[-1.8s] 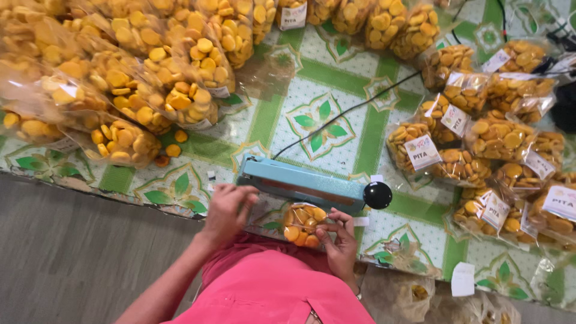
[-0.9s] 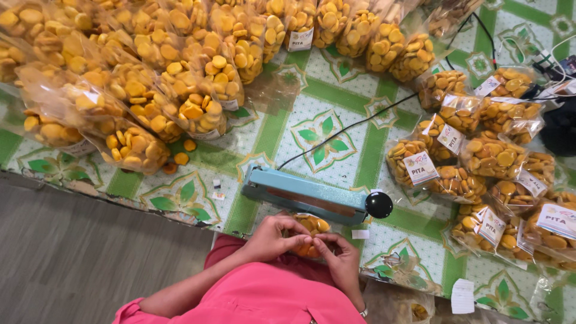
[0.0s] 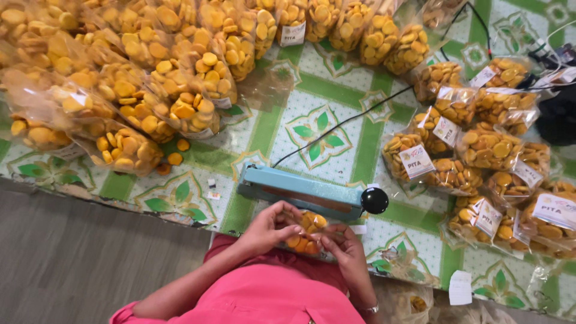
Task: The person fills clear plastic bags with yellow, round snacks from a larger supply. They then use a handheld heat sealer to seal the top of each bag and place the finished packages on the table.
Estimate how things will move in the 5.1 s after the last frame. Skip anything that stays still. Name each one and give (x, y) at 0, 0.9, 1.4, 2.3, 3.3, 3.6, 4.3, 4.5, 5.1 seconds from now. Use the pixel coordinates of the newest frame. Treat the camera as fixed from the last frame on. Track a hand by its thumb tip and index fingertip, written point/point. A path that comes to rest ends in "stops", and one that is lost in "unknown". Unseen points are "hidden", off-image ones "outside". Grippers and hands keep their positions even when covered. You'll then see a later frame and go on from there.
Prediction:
clear bag of yellow round snacks: (307, 233) (309, 233) (310, 233) (349, 235) (363, 181) (499, 180) (501, 110) stops
small white paper scrap: (371, 185) (371, 185) (371, 185) (371, 185) (371, 185) (371, 185) (371, 185) (371, 185) (354, 176)
left hand: (299, 228)/(299, 216) (305, 237)/(304, 233) (307, 237)/(302, 228) (336, 270)/(348, 184) (367, 210)/(362, 148) (320, 196)/(319, 145) (257, 172)/(253, 154) (255, 174)/(253, 162) (254, 179)/(252, 173)
right hand: (326, 240)/(328, 232) (312, 241)/(316, 236) (344, 241)/(338, 238) (386, 230)/(362, 197) (355, 203)/(383, 157) (450, 194)/(538, 175) (411, 137)/(408, 128) (347, 160)/(342, 141) (322, 177)/(313, 178)

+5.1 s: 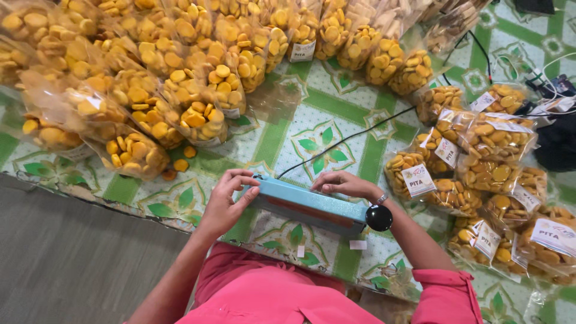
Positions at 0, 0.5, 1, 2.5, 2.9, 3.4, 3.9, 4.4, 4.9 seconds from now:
clear bag of yellow round snacks: (225, 87) (225, 87) (225, 87) (244, 76) (296, 219) (318, 250) (312, 250) (310, 244) (342, 238)
small white paper scrap: (357, 188) (342, 183) hidden hidden hidden hidden hidden hidden hidden
left hand: (256, 191)/(255, 185) (254, 192)/(253, 186) (320, 185)/(320, 175) (235, 57)/(236, 55) (277, 207)/(288, 204) (306, 255)/(312, 229) (302, 281)/(295, 218) (310, 286)/(312, 223) (334, 207)/(334, 208)
right hand: (323, 190)/(314, 191) (346, 178)/(344, 180) (453, 180)/(456, 176) (306, 286)/(297, 280) (302, 276)/(329, 217) (291, 260)/(326, 228) (323, 271)/(331, 231) (320, 262)/(315, 251) (385, 260)/(391, 240)

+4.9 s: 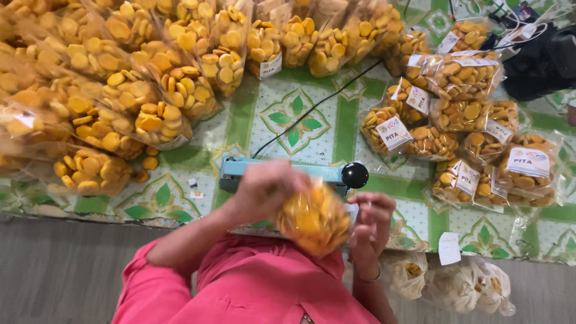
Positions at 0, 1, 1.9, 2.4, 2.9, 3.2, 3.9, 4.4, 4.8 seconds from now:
clear bag of yellow round snacks: (312, 217) (317, 169) (267, 219) (289, 230) (289, 225) (291, 226) (295, 224) stops
left hand: (300, 187)/(300, 188) (280, 101)/(297, 110) (241, 204)/(260, 196) (276, 215)/(281, 210) (270, 218)/(277, 211) (275, 231)/(281, 219) (296, 230)/(301, 217) (290, 228)/(295, 218) (278, 212)/(279, 206)
right hand: (360, 230)/(365, 210) (353, 229)/(369, 164) (294, 230)/(297, 187) (317, 230)/(316, 212) (315, 226)/(320, 215) (316, 223)/(318, 220) (316, 222)/(319, 215) (324, 223)/(324, 215) (332, 222)/(333, 216)

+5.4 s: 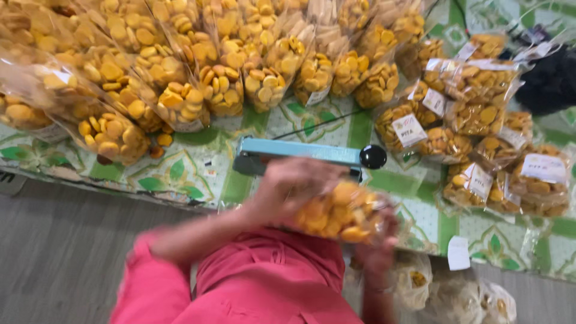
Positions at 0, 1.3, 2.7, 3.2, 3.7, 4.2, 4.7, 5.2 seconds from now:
clear bag of yellow round snacks: (337, 212) (467, 46) (411, 146) (342, 188) (304, 222) (300, 210) stops
left hand: (322, 189)/(326, 183) outside (425, 181)/(445, 150) (367, 184)/(377, 171) (297, 223)/(318, 214) (290, 214)/(309, 200) (291, 210)/(314, 196) (292, 216)/(319, 195)
right hand: (394, 240)/(387, 209) (424, 116)/(473, 97) (397, 172)/(397, 147) (378, 185)/(353, 169) (333, 219)/(327, 207) (323, 209)/(320, 208) (324, 206)/(319, 203) (328, 205)/(323, 205)

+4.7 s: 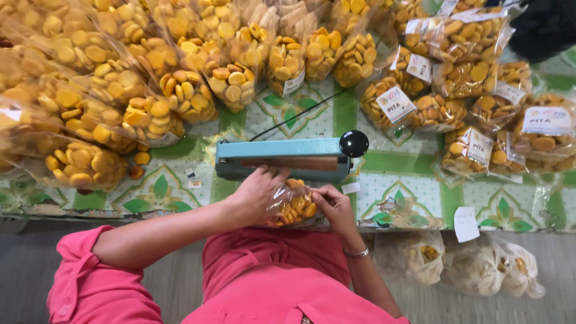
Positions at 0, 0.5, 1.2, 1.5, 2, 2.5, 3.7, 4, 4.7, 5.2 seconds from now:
left hand: (281, 206)/(302, 188) (282, 212)/(306, 186) (274, 221)/(315, 194) (274, 219)/(301, 192) (278, 220)/(308, 187) (282, 212)/(309, 186) (277, 219)/(292, 195) (292, 207)/(297, 189) (301, 186)/(300, 178) (287, 197)/(294, 179)
right hand: (315, 196)/(311, 193) (320, 193)/(316, 194) (317, 199)/(314, 198) (317, 197)/(314, 195) (313, 207)/(316, 196) (316, 204)/(316, 198) (288, 227)/(298, 182) (284, 220)/(297, 176) (284, 216)/(294, 180) (290, 209)/(300, 189)

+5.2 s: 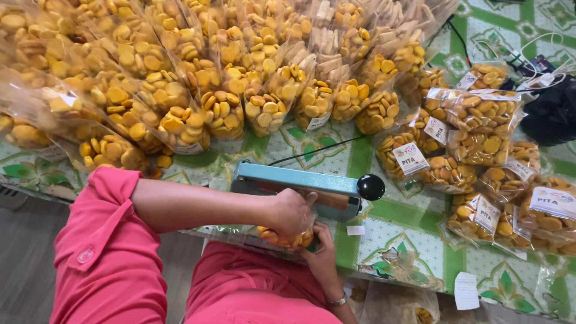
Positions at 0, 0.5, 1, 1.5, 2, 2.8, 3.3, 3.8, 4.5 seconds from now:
left hand: (293, 233)/(303, 217) (302, 229)/(306, 220) (292, 234)/(306, 223) (296, 225)/(295, 218) (291, 231)/(292, 216) (296, 211)/(290, 203) (299, 211)/(294, 200) (298, 221)/(296, 215) (294, 228)/(297, 216)
right hand: (293, 246)/(306, 228) (284, 252)/(302, 217) (283, 252)/(302, 216) (308, 237)/(306, 229) (283, 257)/(305, 228) (299, 243)/(305, 221) (298, 243)/(303, 222) (301, 246)/(306, 229) (305, 248)/(303, 228)

